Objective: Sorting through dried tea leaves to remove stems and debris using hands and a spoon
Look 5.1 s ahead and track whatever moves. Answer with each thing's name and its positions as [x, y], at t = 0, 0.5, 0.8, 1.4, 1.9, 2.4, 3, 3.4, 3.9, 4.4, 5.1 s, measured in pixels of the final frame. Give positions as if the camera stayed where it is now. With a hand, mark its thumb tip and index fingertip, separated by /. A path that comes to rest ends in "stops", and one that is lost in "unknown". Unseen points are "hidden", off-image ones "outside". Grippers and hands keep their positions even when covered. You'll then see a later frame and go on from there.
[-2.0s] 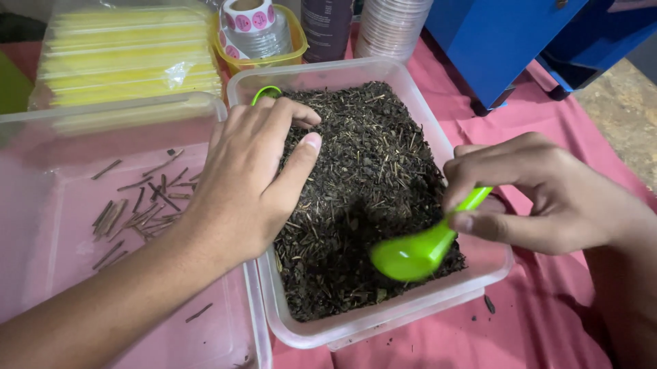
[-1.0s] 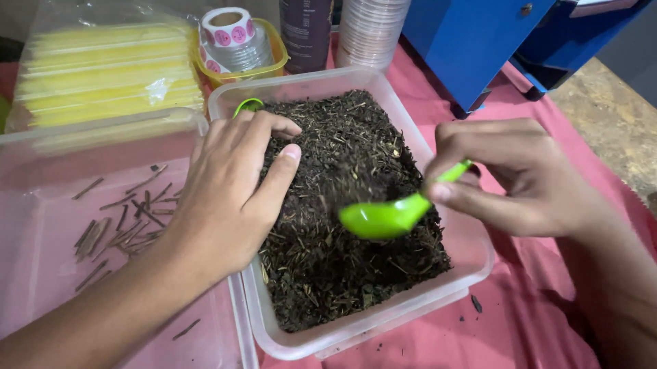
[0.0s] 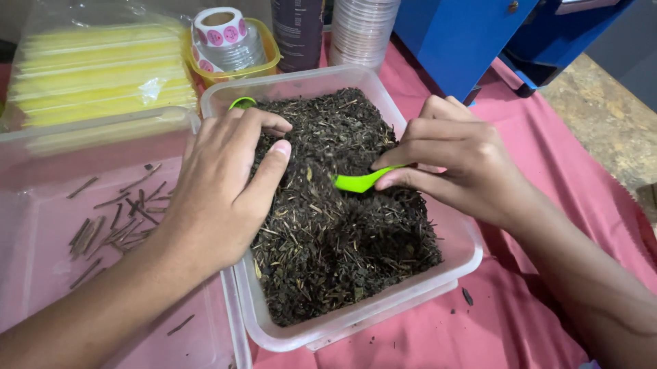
green plastic spoon: [368, 180] [381, 119] [372, 122] [377, 112] [398, 146] [379, 167] [415, 188] [413, 237] [408, 191] [400, 135] [403, 145]
left hand: [283, 147]/[287, 133] [285, 149]/[289, 135] [284, 149]/[288, 135] [285, 150]/[291, 134] [286, 150]/[288, 133] [284, 147]/[289, 130] [287, 150]/[290, 133] [285, 150]/[289, 132] [291, 154]/[292, 133] [323, 196]/[327, 156] [357, 267]/[325, 247]
right hand: [378, 190]/[373, 165] [392, 133]/[405, 122] [410, 132]/[405, 124] [407, 119]/[403, 110] [425, 158]/[416, 144] [392, 167]/[388, 158] [473, 176]/[445, 182] [394, 201]/[417, 198] [391, 164]/[437, 161] [416, 103]/[444, 132] [419, 115]/[457, 145]

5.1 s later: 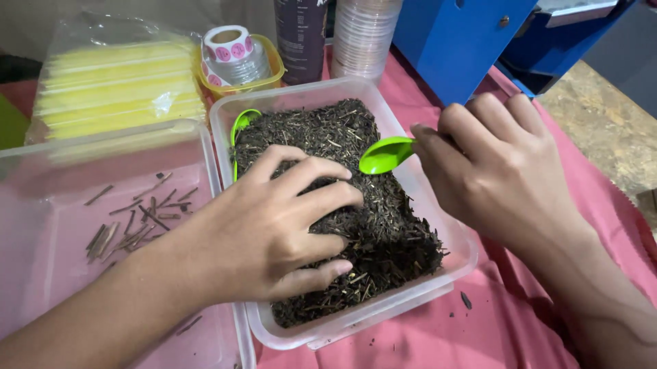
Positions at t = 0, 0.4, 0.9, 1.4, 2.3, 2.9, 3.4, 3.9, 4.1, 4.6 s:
green plastic spoon: [393, 153] [387, 171] [394, 172] [393, 172] [378, 180] [389, 178] stops
left hand: [352, 266]/[324, 249] [335, 227]/[337, 220] [328, 230]/[322, 224] [318, 191]/[324, 175] [317, 196]/[325, 159] [317, 197]/[319, 165] [316, 197]/[318, 162] [317, 193]/[320, 139] [327, 195]/[333, 156] [329, 186]/[324, 203]
right hand: [412, 125]/[448, 152] [401, 167]/[410, 153] [387, 154]/[416, 151] [400, 175]/[417, 154] [389, 180]/[390, 173] [357, 111]/[362, 111] [355, 105]/[358, 108] [355, 127]/[364, 122] [364, 162]/[365, 160] [357, 202]/[360, 196]

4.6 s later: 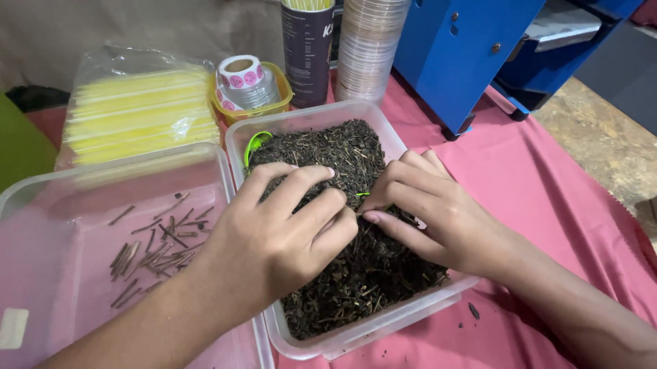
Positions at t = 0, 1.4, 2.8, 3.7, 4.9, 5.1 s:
green plastic spoon: [364, 195] [364, 195] [364, 195] [390, 184] [391, 174] [391, 175]
bunch of thin tea stems: [358, 213] [347, 210] [364, 220] [346, 205] hidden hidden
left hand: [343, 205]/[339, 220] [332, 193]/[316, 216] [357, 217]/[351, 226] [332, 194]/[317, 221] [339, 205]/[333, 224] [346, 219]/[339, 234]
right hand: [368, 219]/[370, 212] [364, 230]/[344, 204] [368, 234]/[372, 229] [405, 185]/[417, 171] [404, 162]/[421, 166] [407, 163]/[427, 174]

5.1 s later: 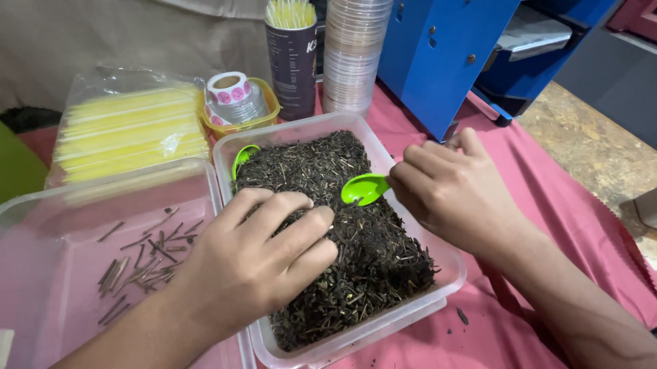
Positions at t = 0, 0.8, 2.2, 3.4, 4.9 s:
green plastic spoon: [373, 187] [361, 210] [361, 210] [369, 195] [332, 188]
left hand: [323, 233]/[318, 248] [342, 248]/[336, 242] [158, 230]/[139, 220] [307, 214]/[305, 206] [314, 213]/[293, 178]
right hand: [389, 173]/[409, 184] [350, 237]/[363, 233] [174, 210]/[164, 198] [387, 185]/[405, 186] [363, 191]/[352, 185]

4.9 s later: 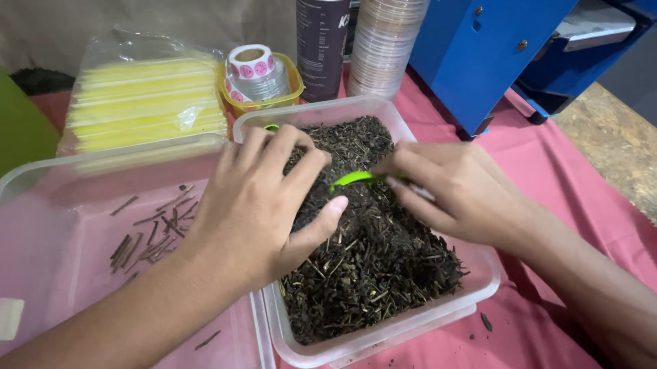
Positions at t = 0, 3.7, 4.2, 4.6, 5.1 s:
green plastic spoon: [361, 176] [377, 207] [363, 267] [361, 187] [414, 251]
left hand: [341, 201]/[319, 162] outside [319, 183]/[305, 168] [340, 199]/[330, 196] [340, 187]/[339, 182]
right hand: [393, 182]/[380, 174] [406, 190]/[400, 192] [389, 258]/[407, 256] [386, 181]/[404, 181] [408, 211]/[438, 218]

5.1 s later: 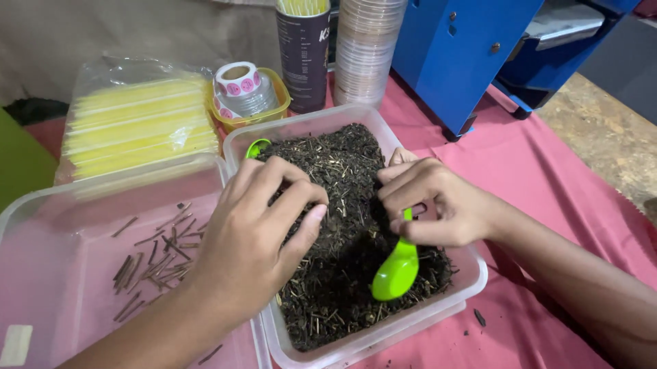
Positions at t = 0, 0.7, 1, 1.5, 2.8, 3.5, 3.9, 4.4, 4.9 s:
green plastic spoon: [400, 261] [369, 199] [368, 178] [362, 190] [377, 156] [376, 184] [355, 159] [373, 160] [350, 178]
left hand: [322, 209]/[322, 203] [325, 218]/[327, 204] [323, 220]/[323, 199] [316, 223]/[319, 196] [305, 218]/[311, 189] [318, 226]/[327, 205] [312, 218]/[316, 195] [302, 215]/[298, 188] [283, 215]/[299, 186]
right hand: [390, 225]/[420, 230] [377, 174]/[384, 180] [395, 155]/[383, 157] [380, 184]/[381, 173] [398, 164]/[407, 169] [382, 184]/[389, 184] [386, 165]/[373, 146] [396, 161]/[389, 152] [386, 182]/[356, 168]

